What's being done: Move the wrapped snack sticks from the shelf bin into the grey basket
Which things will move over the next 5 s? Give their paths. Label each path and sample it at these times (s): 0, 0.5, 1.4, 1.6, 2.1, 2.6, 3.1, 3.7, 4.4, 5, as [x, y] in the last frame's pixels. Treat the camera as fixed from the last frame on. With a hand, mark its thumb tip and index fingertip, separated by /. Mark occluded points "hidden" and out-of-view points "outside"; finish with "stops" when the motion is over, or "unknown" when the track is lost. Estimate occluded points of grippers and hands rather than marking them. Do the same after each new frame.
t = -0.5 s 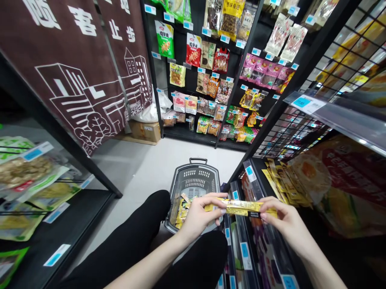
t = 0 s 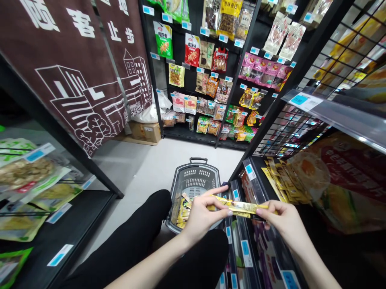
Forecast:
yellow wrapped snack stick: [240, 207] [243, 208] [231, 229] [229, 232] [225, 230] [224, 236] [225, 238] [227, 220] [211, 200] [191, 219]
left hand: [231, 211]/[227, 213] [225, 209]/[225, 197] [236, 238]/[230, 242] [226, 248]/[232, 242] [194, 260]/[227, 236] [213, 248]/[215, 243] [217, 248]/[220, 248] [210, 224]/[207, 233] [196, 201]/[194, 202] [190, 218]/[190, 216]
right hand: [255, 209]/[270, 222] [257, 211]/[263, 206] [252, 221]/[245, 212] [252, 221]/[245, 214] [254, 219]/[245, 211] [259, 218]/[246, 202] [249, 216]/[246, 205] [250, 205]/[249, 202] [259, 197]/[256, 197] [278, 195]/[276, 196]

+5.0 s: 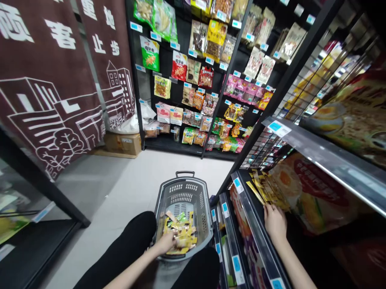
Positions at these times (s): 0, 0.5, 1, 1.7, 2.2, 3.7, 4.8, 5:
yellow wrapped snack stick: hidden [234, 217] [145, 270] [163, 259] [165, 262] [148, 280] outside outside
left hand: [182, 240]/[182, 237] [136, 261]/[159, 243] [118, 237]/[145, 222] [137, 252]/[146, 242] [143, 243]/[150, 240] outside outside outside
right hand: [265, 206]/[264, 207] [238, 232]/[233, 234] [169, 271]/[167, 272] [192, 274]/[201, 253] [195, 281]/[200, 264] [172, 280]/[173, 262] [172, 273]/[168, 280] [171, 268]/[167, 275]

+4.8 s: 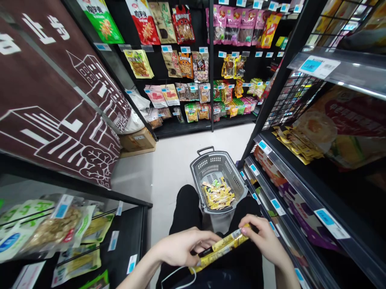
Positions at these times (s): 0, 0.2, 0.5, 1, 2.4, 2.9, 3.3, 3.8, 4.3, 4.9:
yellow wrapped snack stick: [220, 250] [219, 247] [216, 242] [221, 236] [224, 192] hidden hidden hidden hidden hidden
yellow wrapped snack stick: hidden hidden hidden hidden hidden hidden [267, 145] [229, 212] [230, 222] [227, 218]
left hand: [196, 265]/[225, 246] [190, 273]/[220, 245] [198, 264]/[215, 239] [210, 241]/[216, 241] [195, 212]/[197, 212] unknown
right hand: [241, 227]/[239, 231] [238, 224]/[236, 228] [239, 220]/[237, 222] [245, 230]/[243, 229] [242, 185]/[242, 184] [286, 136]/[283, 135] [297, 147]/[292, 146] [259, 210]/[255, 204] [246, 233]/[245, 235] [238, 218]/[247, 226]

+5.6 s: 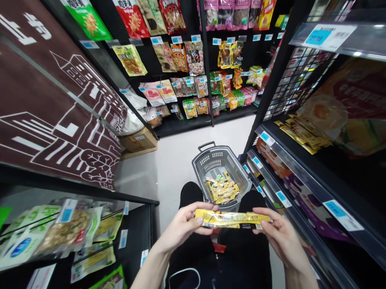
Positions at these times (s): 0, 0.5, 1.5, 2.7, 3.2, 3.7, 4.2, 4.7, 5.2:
yellow wrapped snack stick: [232, 219] [230, 224] [226, 243] [232, 198] hidden hidden hidden hidden hidden
yellow wrapped snack stick: hidden hidden hidden hidden hidden [293, 134] [232, 218] [228, 221] [228, 219]
left hand: [207, 221]/[213, 209] [236, 225]/[235, 235] [209, 245]/[219, 255] [202, 208]/[202, 212] unknown
right hand: [260, 220]/[253, 210] [238, 219]/[236, 212] [255, 231]/[246, 233] [247, 191]/[245, 190] [291, 144]/[289, 142] [314, 140]/[309, 143] [263, 217]/[259, 210] [255, 226]/[253, 226] [243, 219]/[256, 224]

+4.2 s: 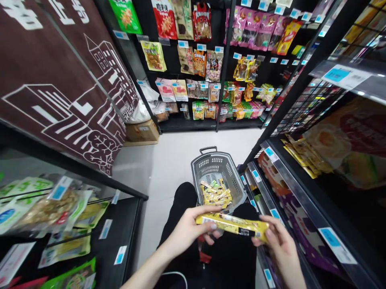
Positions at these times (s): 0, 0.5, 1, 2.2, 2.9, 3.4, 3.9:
yellow wrapped snack stick: [232, 226] [227, 228] [227, 226] [232, 228] [228, 235] [219, 233] [218, 244]
left hand: [218, 225]/[222, 208] [215, 230]/[215, 229] [216, 222]/[208, 227] [208, 233]/[213, 215] [204, 244]/[207, 239] [225, 237]/[220, 244] [205, 281]/[219, 257]
right hand: [263, 230]/[259, 223] [254, 237]/[252, 237] [242, 229]/[254, 237] [256, 229]/[252, 228] [250, 228]/[245, 229] [231, 226]/[231, 230] [242, 222]/[236, 231]

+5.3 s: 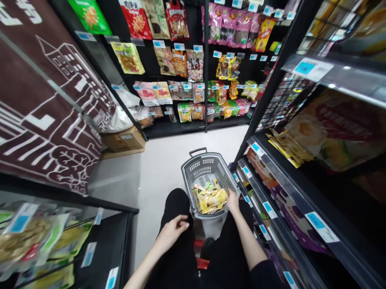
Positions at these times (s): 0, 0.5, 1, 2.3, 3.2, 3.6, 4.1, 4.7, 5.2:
yellow wrapped snack stick: hidden hidden [273, 134] [216, 226] [224, 224] [220, 236] [218, 253] [218, 227] [221, 230]
right hand: [224, 190]/[224, 189] [280, 147]/[282, 142] [292, 140]/[288, 139] [243, 225]/[240, 229] [248, 221]/[253, 219] [233, 225]/[233, 216] [243, 229]/[240, 222] [242, 233]/[240, 222] [243, 221]/[243, 228]

